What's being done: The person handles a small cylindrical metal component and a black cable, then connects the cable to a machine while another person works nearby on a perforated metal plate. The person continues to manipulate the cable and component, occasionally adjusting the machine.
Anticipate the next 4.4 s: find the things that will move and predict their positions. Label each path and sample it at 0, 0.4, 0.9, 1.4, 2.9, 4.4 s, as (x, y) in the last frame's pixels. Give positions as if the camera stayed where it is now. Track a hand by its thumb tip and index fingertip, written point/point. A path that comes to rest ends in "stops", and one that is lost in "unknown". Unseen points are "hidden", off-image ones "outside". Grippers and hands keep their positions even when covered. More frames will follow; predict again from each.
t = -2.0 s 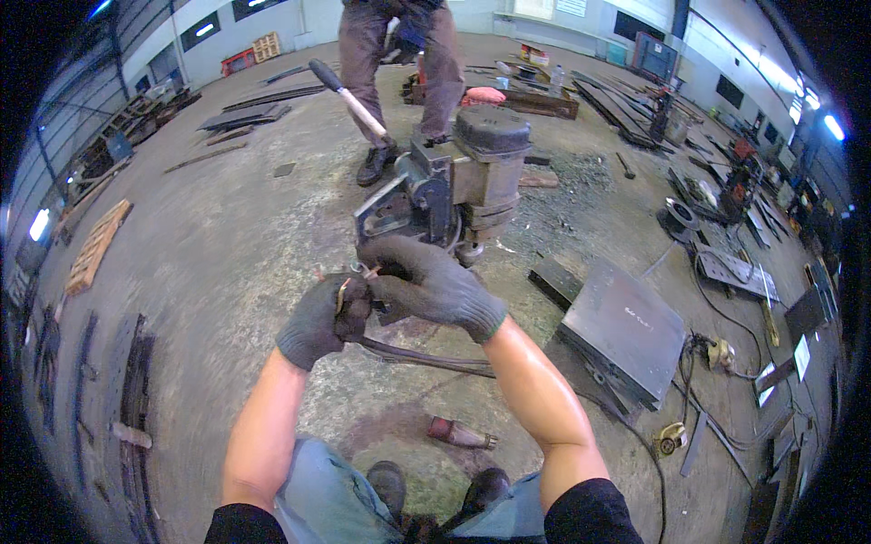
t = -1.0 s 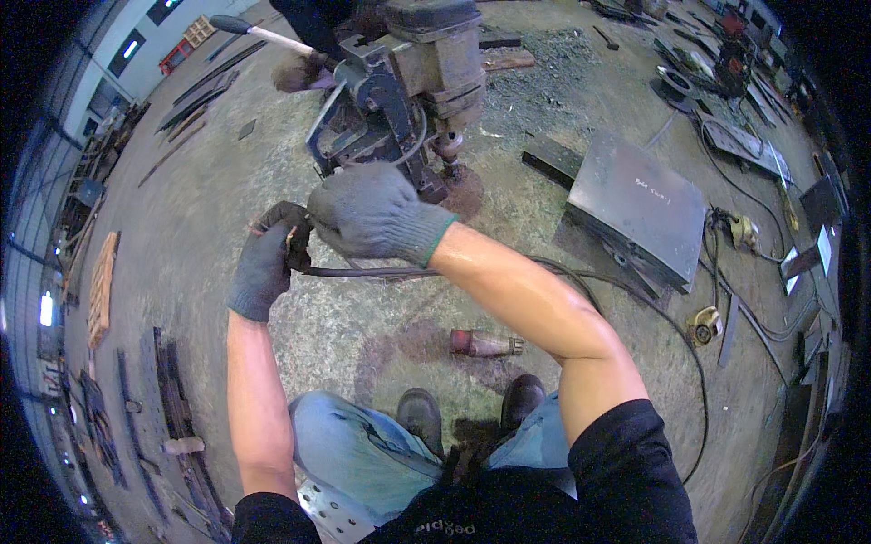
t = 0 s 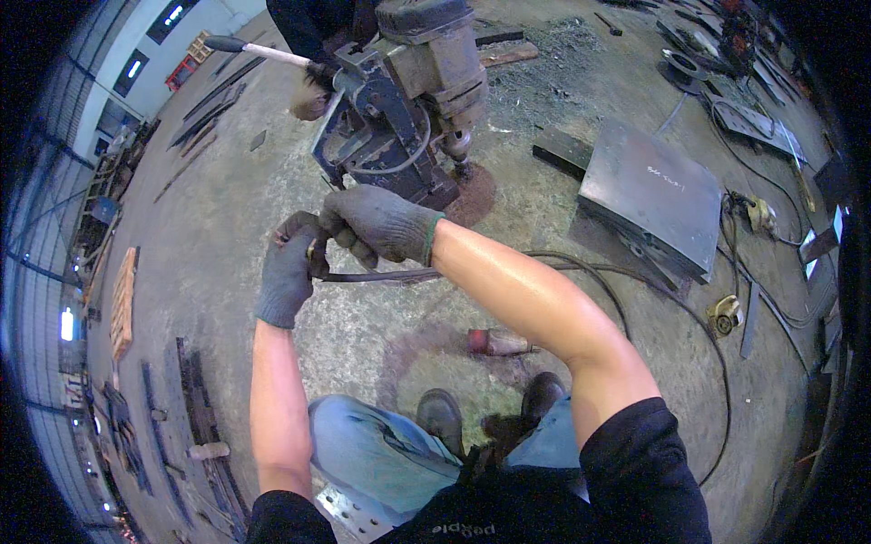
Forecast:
black power cable with stripped wire ends: (321, 269) (314, 274) (321, 270) (400, 256) (229, 172) (244, 213)
left hand: (313, 218)/(318, 228) (300, 221)/(309, 229) (316, 232)/(328, 230) (377, 245)/(394, 262) (143, 243)/(158, 252) (209, 173)/(216, 183)
right hand: (325, 220)/(334, 234) (317, 227)/(318, 214) (347, 223)/(348, 212) (417, 236)/(433, 258) (209, 185)/(230, 195) (225, 215)/(229, 229)

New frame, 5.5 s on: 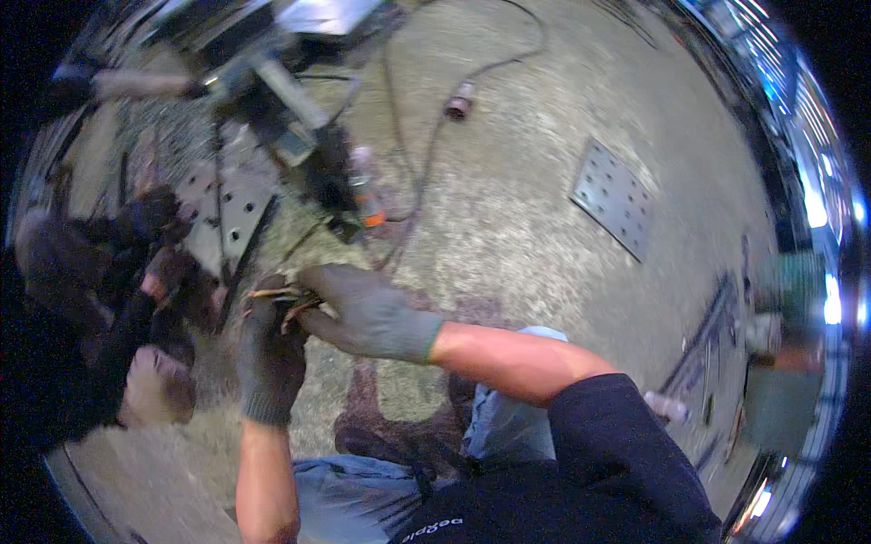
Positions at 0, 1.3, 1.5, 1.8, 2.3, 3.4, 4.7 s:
black power cable with stripped wire ends: (299, 296) (348, 315) (361, 288) (364, 277) (342, 261) (362, 261) (361, 269)
left hand: (297, 307)/(298, 285) (355, 330)/(354, 286) (366, 303)/(364, 271) (366, 289)/(376, 276) (346, 269)/(345, 269) (365, 281)/(364, 276) (362, 287)/(364, 286)
right hand: (315, 317)/(315, 291) (335, 276)/(333, 276) (353, 266)/(351, 264) (355, 245)/(352, 250) (355, 266)/(355, 260) (369, 240)/(369, 248) (377, 269)/(381, 260)

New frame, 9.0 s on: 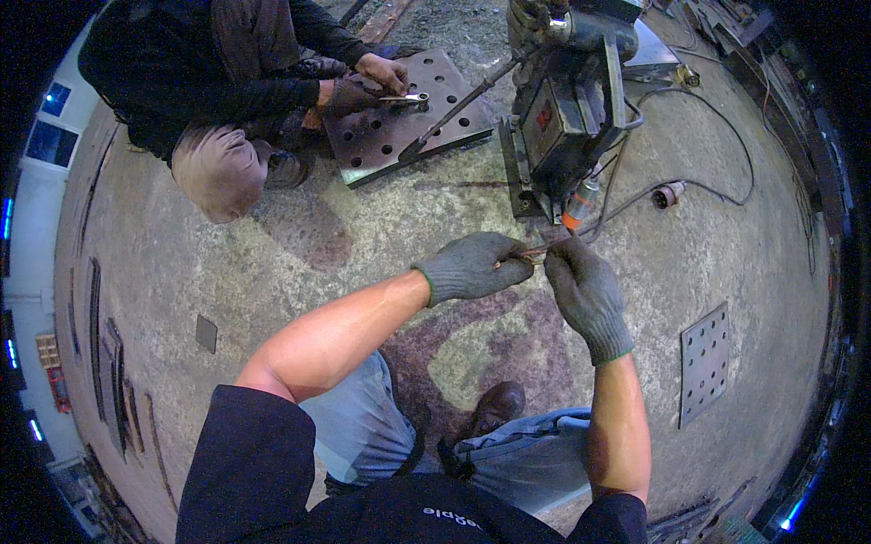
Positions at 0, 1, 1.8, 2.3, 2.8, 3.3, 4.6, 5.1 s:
black power cable with stripped wire ends: (536, 252) (535, 252) (525, 254) (520, 256) (524, 217) (464, 249) (428, 168) (430, 183)
left hand: (533, 273)/(522, 262) (532, 275)/(517, 267) (521, 274)/(509, 267) (513, 278)/(502, 269) (476, 227)/(460, 191) (475, 210)/(464, 167) (396, 171)/(401, 167) (383, 190)/(370, 187)
right hand: (554, 257)/(556, 255) (552, 259)/(554, 256) (542, 260)/(545, 257) (537, 259)/(543, 255) (527, 222)/(536, 213) (505, 201)/(513, 193) (399, 127)/(404, 126) (395, 143)/(396, 141)

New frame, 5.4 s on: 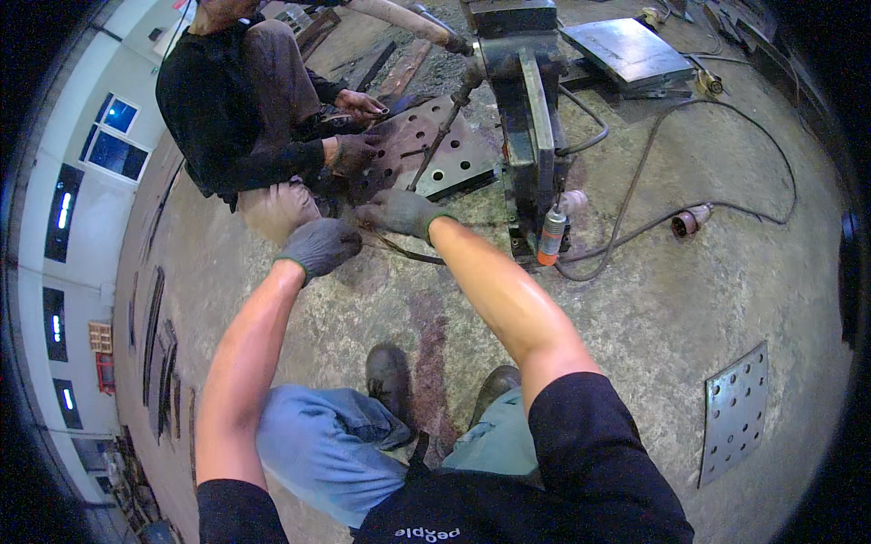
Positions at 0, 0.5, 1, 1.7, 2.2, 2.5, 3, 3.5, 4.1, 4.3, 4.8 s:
black power cable with stripped wire ends: (392, 245) (422, 286) (422, 286) (422, 286) (422, 286) (422, 286) (422, 286) (422, 286) (422, 286) (422, 286) (448, 301)
small thin metal pin: (412, 152) (412, 152) (420, 153) (430, 155) hidden hidden hidden (390, 156) (371, 232) (382, 269) (374, 268)
left hand: (358, 245)/(353, 240) (374, 215)/(371, 214) (421, 153)/(419, 143) (430, 152)/(425, 149) (433, 152)/(424, 151) (431, 152)/(422, 149) (407, 155)/(401, 148) (391, 158)/(397, 156) (377, 235)/(382, 237) (390, 262)/(384, 265) (434, 312)/(437, 304)
right hand: (362, 211)/(372, 212) (398, 247)/(411, 239) (546, 380)/(560, 379) (560, 457)/(568, 460) (556, 456)/(566, 459) (557, 452)/(565, 456) (563, 444)/(571, 447) (571, 439)/(578, 440) (562, 387)/(571, 388) (561, 377)/(572, 377) (541, 352)/(555, 343)

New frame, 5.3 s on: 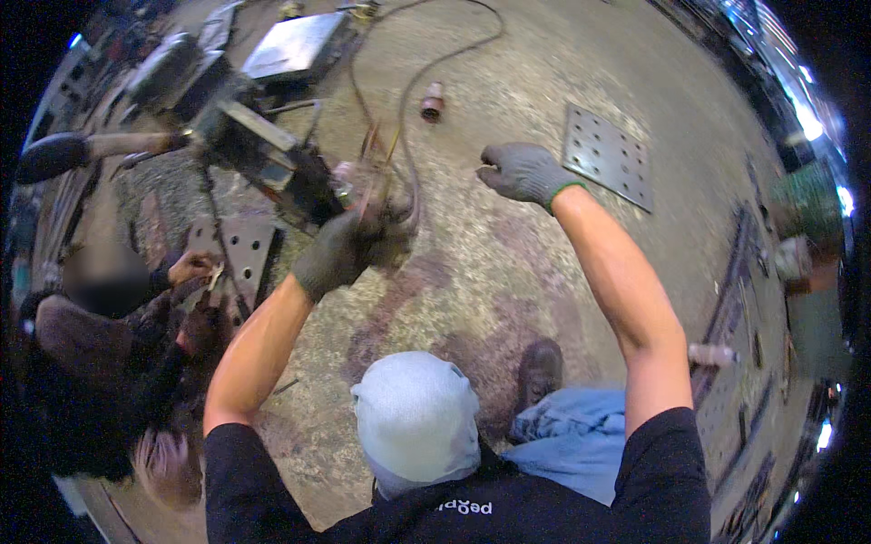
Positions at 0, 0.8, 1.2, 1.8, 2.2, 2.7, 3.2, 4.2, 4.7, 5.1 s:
black power cable with stripped wire ends: (381, 204) (386, 113) (376, 107) (444, 152) (429, 129) (464, 111) (445, 106) (462, 79) (410, 98) (423, 110)
left hand: (381, 209)/(405, 211) (398, 119)/(399, 112) (356, 111)/(365, 103) (443, 161)/(428, 170) (440, 139)/(437, 151) (484, 138)/(476, 158) (457, 131)/(450, 146) (465, 139)/(455, 142) (425, 128)/(420, 146) (434, 139)/(421, 151)
right hand: (482, 175)/(492, 164) (393, 98)/(381, 107) (393, 63)/(374, 77) (451, 119)/(434, 132) (452, 116)/(430, 116) (477, 101)/(458, 103) (477, 103)/(458, 100) (501, 92)/(497, 101) (453, 108)/(444, 103) (460, 119)/(451, 113)

